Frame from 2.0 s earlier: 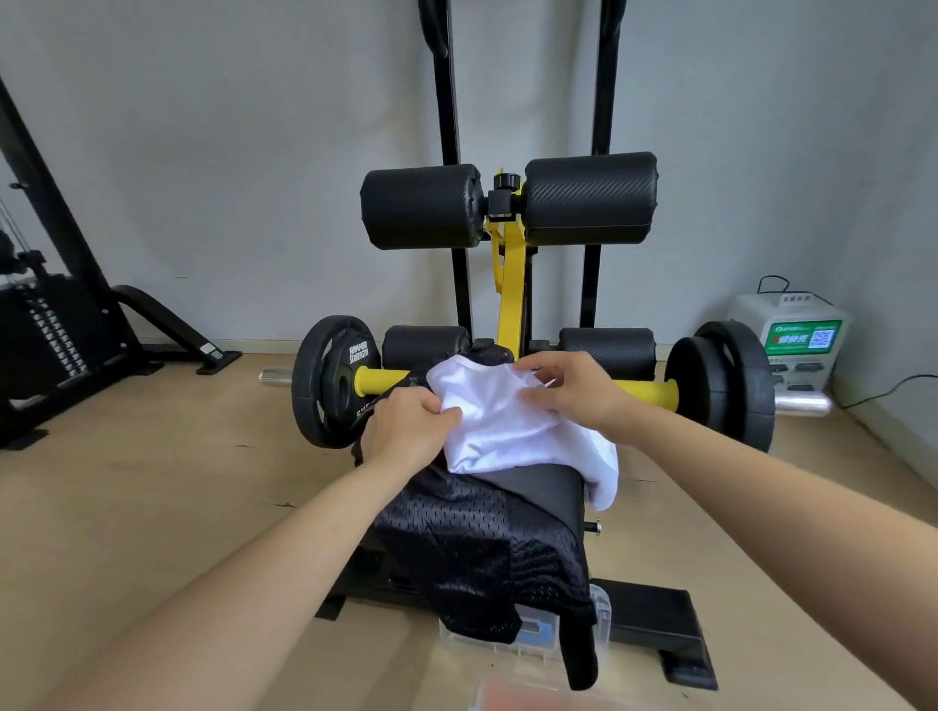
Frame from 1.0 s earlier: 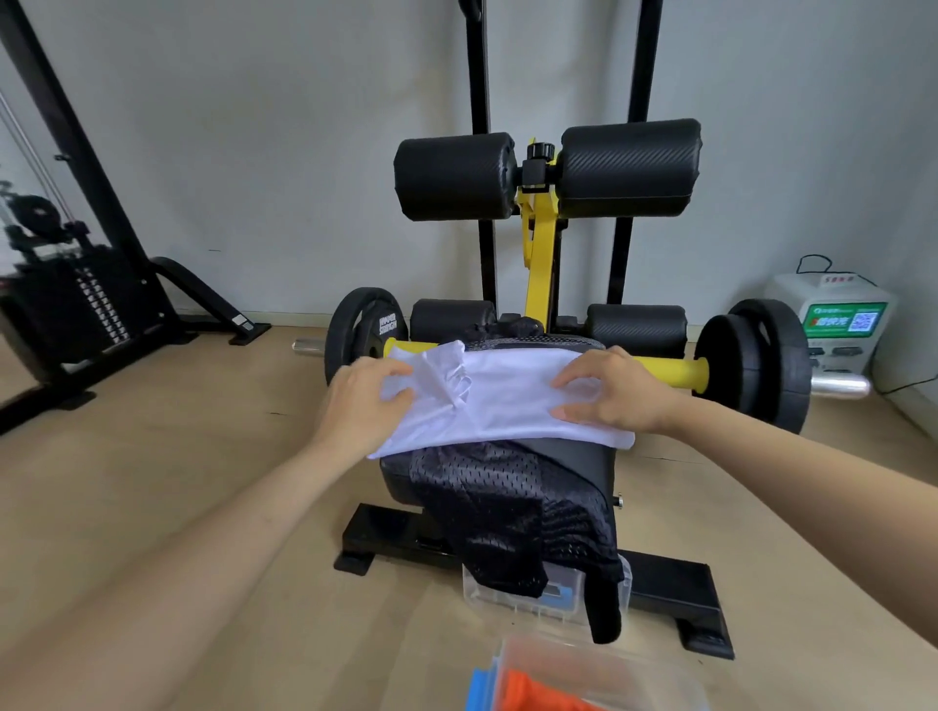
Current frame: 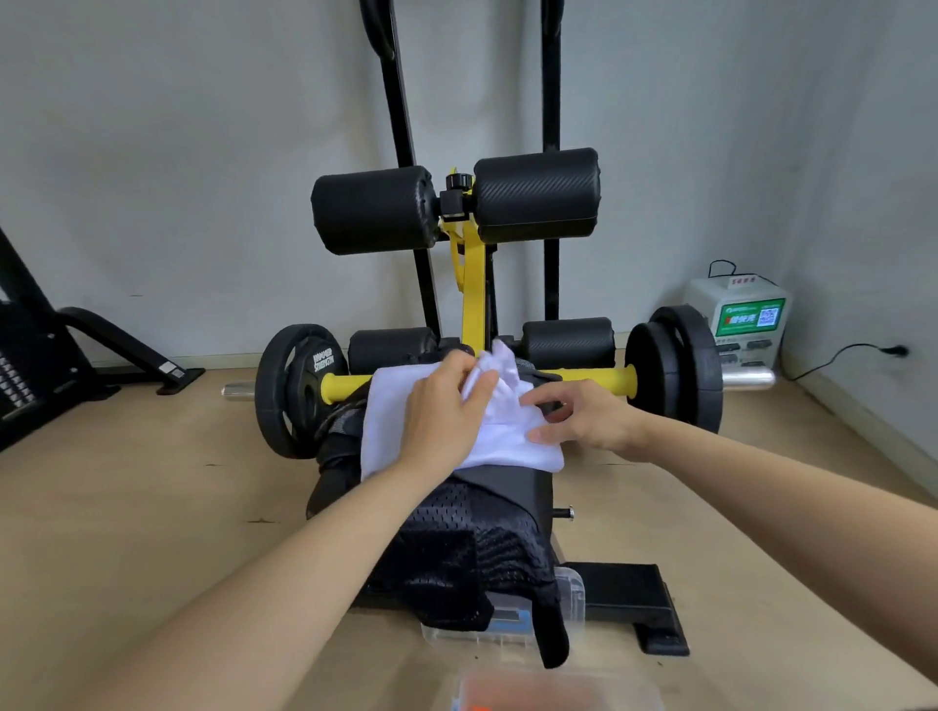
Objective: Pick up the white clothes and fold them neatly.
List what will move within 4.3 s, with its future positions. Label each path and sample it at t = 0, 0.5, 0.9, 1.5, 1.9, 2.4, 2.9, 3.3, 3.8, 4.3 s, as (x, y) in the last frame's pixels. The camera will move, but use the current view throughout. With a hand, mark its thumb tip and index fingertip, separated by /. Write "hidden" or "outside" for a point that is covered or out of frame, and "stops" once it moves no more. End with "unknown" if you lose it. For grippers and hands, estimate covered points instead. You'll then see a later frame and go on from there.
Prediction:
white garment: (476, 418) (466, 415) (463, 417) (469, 418) (459, 421) (413, 421) (425, 423) (455, 429) (474, 414) (469, 430)
left hand: (491, 372)/(477, 388) (475, 450)/(471, 428) (468, 461)/(465, 421) (436, 443)/(440, 441) (412, 435)/(399, 402) (388, 435)/(337, 384) (403, 437)/(385, 344) (442, 446)/(463, 384) (455, 466)/(472, 432) (457, 433)/(448, 432)
right hand: (530, 438)/(521, 408) (530, 386)/(529, 404) (511, 407)/(499, 397) (530, 427)/(520, 388) (519, 436)/(498, 407) (489, 453)/(467, 430) (484, 453)/(456, 450) (460, 400)/(444, 390) (508, 415)/(489, 383) (490, 446)/(485, 408)

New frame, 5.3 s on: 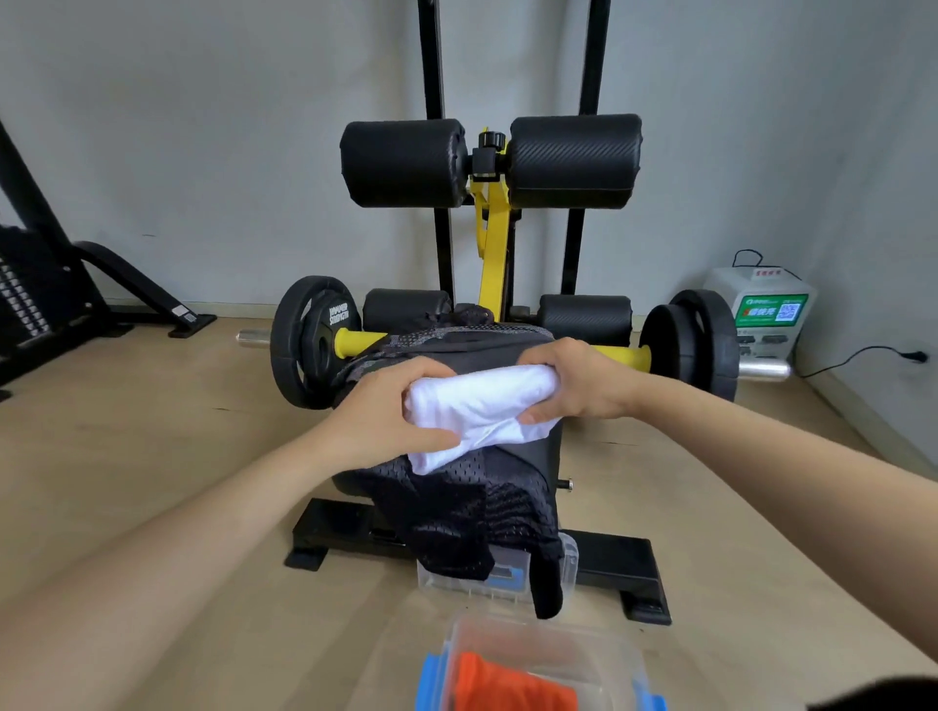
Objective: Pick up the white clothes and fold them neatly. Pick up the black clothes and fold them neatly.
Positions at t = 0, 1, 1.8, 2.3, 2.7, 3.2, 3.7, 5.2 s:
white garment: (481, 410) (531, 677) outside (519, 697) stops
black shirt with grey pattern: (491, 355) (491, 355) (491, 355) (491, 355) (491, 355) (498, 379) (486, 404) (606, 511)
left hand: (458, 437)/(460, 381) (496, 696)/(486, 656) outside/(500, 703) (512, 569)/(508, 555) (493, 426)/(483, 392) (471, 388)/(471, 377) (428, 353)/(426, 364) (653, 348)/(656, 345)
right hand: (525, 423)/(526, 395) (590, 690)/(580, 667) outside/(588, 704) (571, 537)/(582, 539) (529, 454)/(535, 410) (549, 416)/(558, 420) (567, 435)/(552, 410) (655, 398)/(656, 408)

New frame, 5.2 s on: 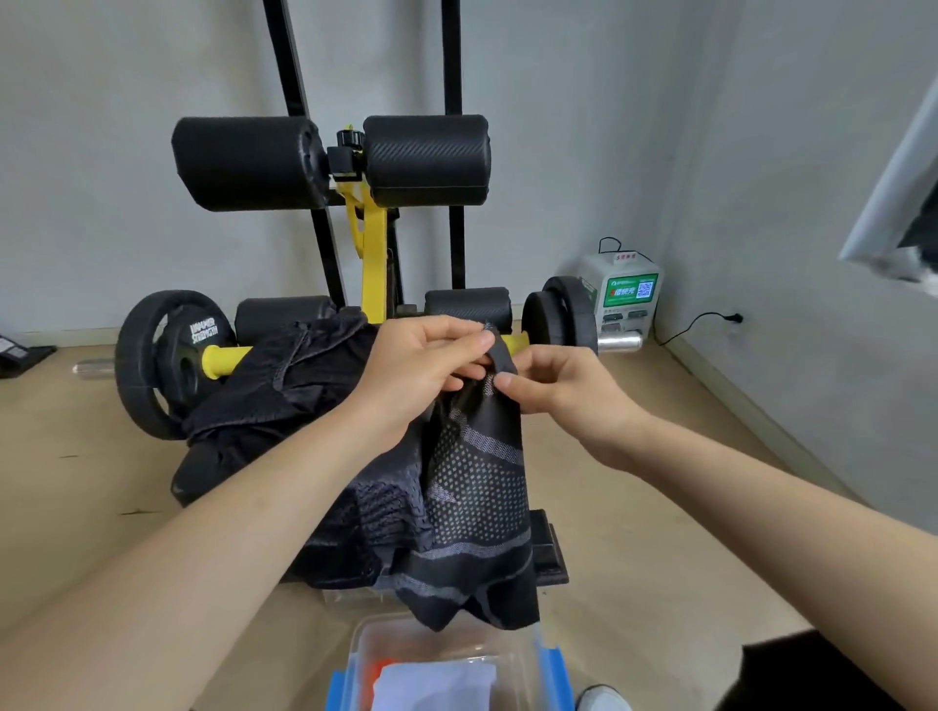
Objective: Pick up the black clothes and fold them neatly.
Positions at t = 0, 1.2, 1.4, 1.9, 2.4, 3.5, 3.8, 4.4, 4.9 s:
black shirt with grey pattern: (472, 491) (484, 499) (516, 487) (551, 488) (485, 494) (562, 460) (538, 481) (504, 504) (449, 466)
left hand: (487, 334)/(491, 332) (467, 350)/(484, 335) (495, 421)/(511, 394) (543, 388)/(547, 352) (496, 349)/(487, 358) (499, 395)/(502, 410) (474, 383)/(472, 384) (518, 368)/(516, 371) (400, 285)/(403, 296)
right hand: (496, 380)/(502, 389) (519, 378)/(518, 382) (549, 357)/(534, 354) (543, 375)/(533, 370) (489, 400)/(498, 382) (663, 340)/(646, 335) (628, 347)/(631, 354) (553, 413)/(544, 397) (521, 445)/(541, 450)

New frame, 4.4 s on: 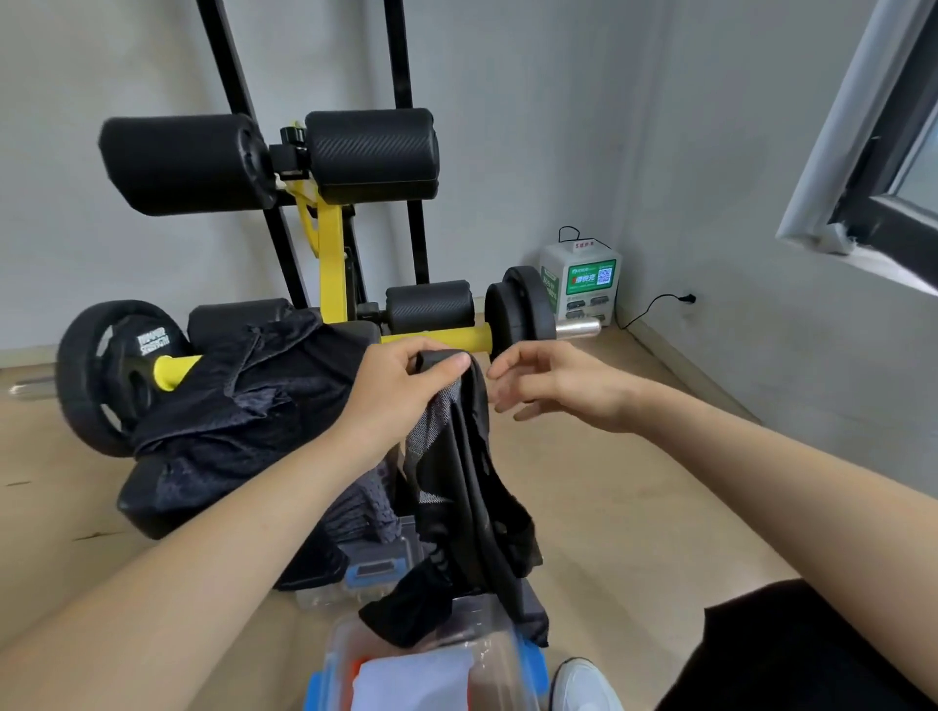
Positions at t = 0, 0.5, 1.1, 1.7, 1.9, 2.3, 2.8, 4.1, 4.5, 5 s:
black shirt with grey pattern: (462, 491) (407, 458) (454, 471) (416, 515) (362, 543) (211, 510) (248, 539) (267, 388) (280, 445) (282, 456)
left hand: (465, 357)/(464, 360) (341, 281)/(345, 292) (332, 342)/(333, 346) (264, 412)/(276, 400) (166, 451)/(182, 442) outside outside (93, 241)/(96, 255) (132, 323)/(130, 331) (154, 394)/(166, 388)
right hand: (503, 399)/(495, 384) (479, 432)/(498, 436) (533, 415)/(551, 418) (495, 381)/(543, 387) (462, 438)/(471, 438) (360, 335)/(370, 339) (366, 341)/(381, 353) (337, 226)/(338, 228) (363, 289)/(364, 298) (400, 340)/(376, 322)

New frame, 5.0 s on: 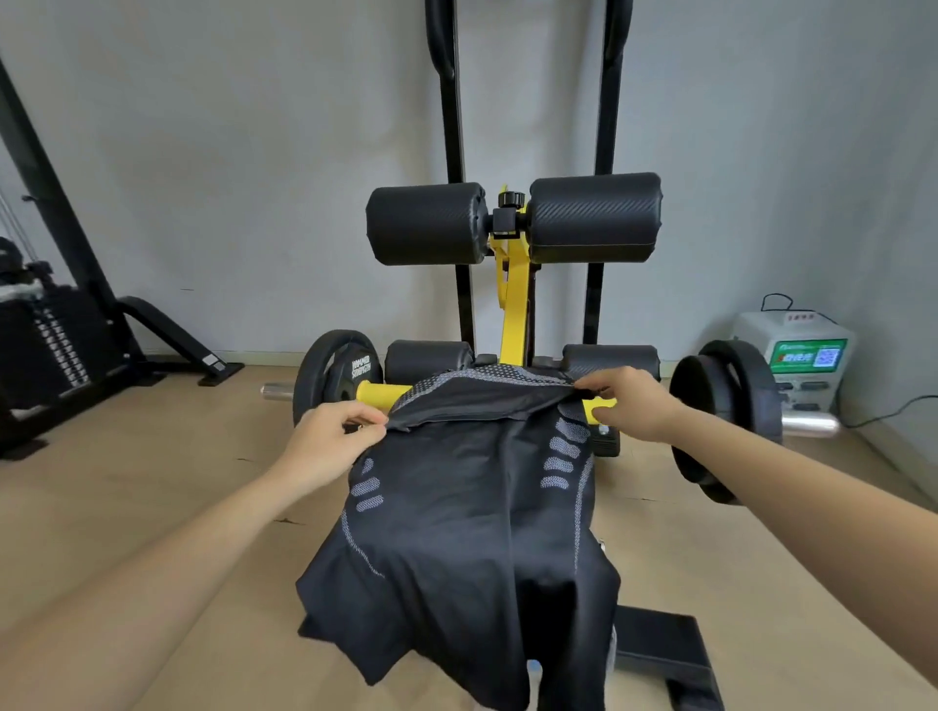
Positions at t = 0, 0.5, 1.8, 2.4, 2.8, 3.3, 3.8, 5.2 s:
black shirt with grey pattern: (472, 513) (488, 521) (476, 510) (478, 528) (477, 522) (479, 515) (496, 507) (499, 493)
left hand: (379, 428)/(389, 425) (517, 569)/(520, 519) (567, 543)/(552, 557) (531, 497)/(542, 512) (676, 638)/(628, 557) (625, 565)/(614, 551) (588, 568)/(582, 571) (441, 527)/(446, 528)
right hand: (603, 414)/(577, 389) (558, 566)/(590, 528) (609, 519)/(607, 493) (599, 533)/(601, 538) (648, 526)/(655, 535) (653, 564)/(642, 548) (647, 460)/(663, 475) (643, 443)/(649, 461)

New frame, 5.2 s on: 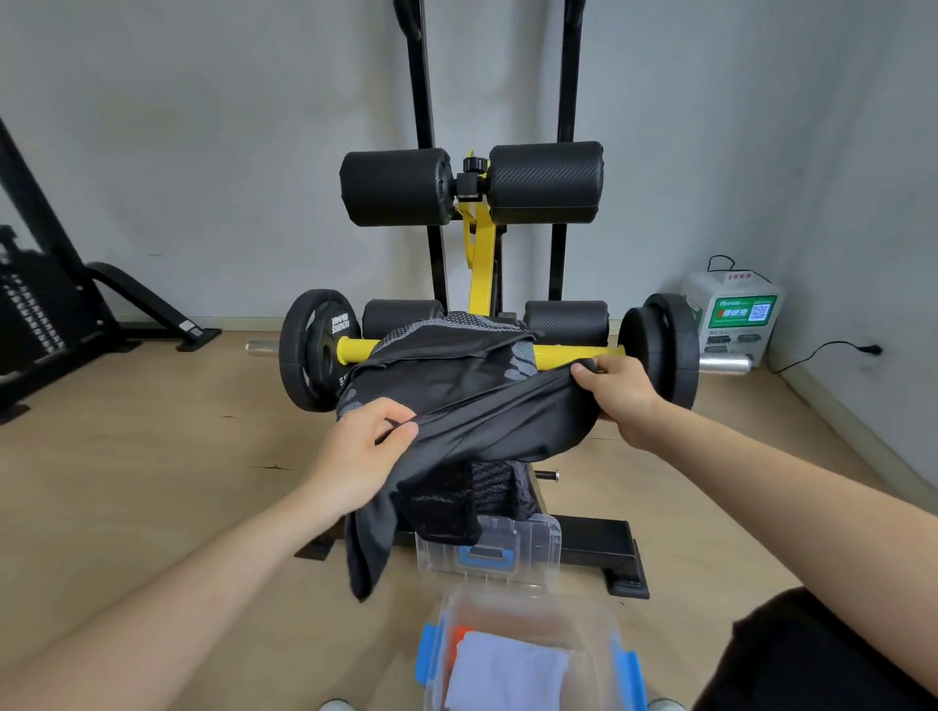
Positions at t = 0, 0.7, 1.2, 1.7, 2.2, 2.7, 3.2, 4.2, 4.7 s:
black shirt with grey pattern: (457, 403) (453, 381) (449, 386) (440, 380) (411, 384) (415, 392) (431, 376) (440, 387) (446, 371)
left hand: (412, 424)/(415, 424) (395, 342)/(393, 330) (361, 376)/(361, 378) (338, 383)/(344, 374) (323, 419)/(327, 414) (283, 381)/(286, 364) (350, 445)/(354, 429) (330, 451)/(334, 448) (312, 405)/(322, 398)
right hand: (572, 365)/(576, 379) (538, 329)/(540, 332) (547, 384)/(544, 376) (547, 368)/(540, 356) (426, 365)/(423, 363) (447, 339)/(433, 329) (483, 425)/(483, 413) (533, 452)/(540, 429) (562, 379)/(563, 382)

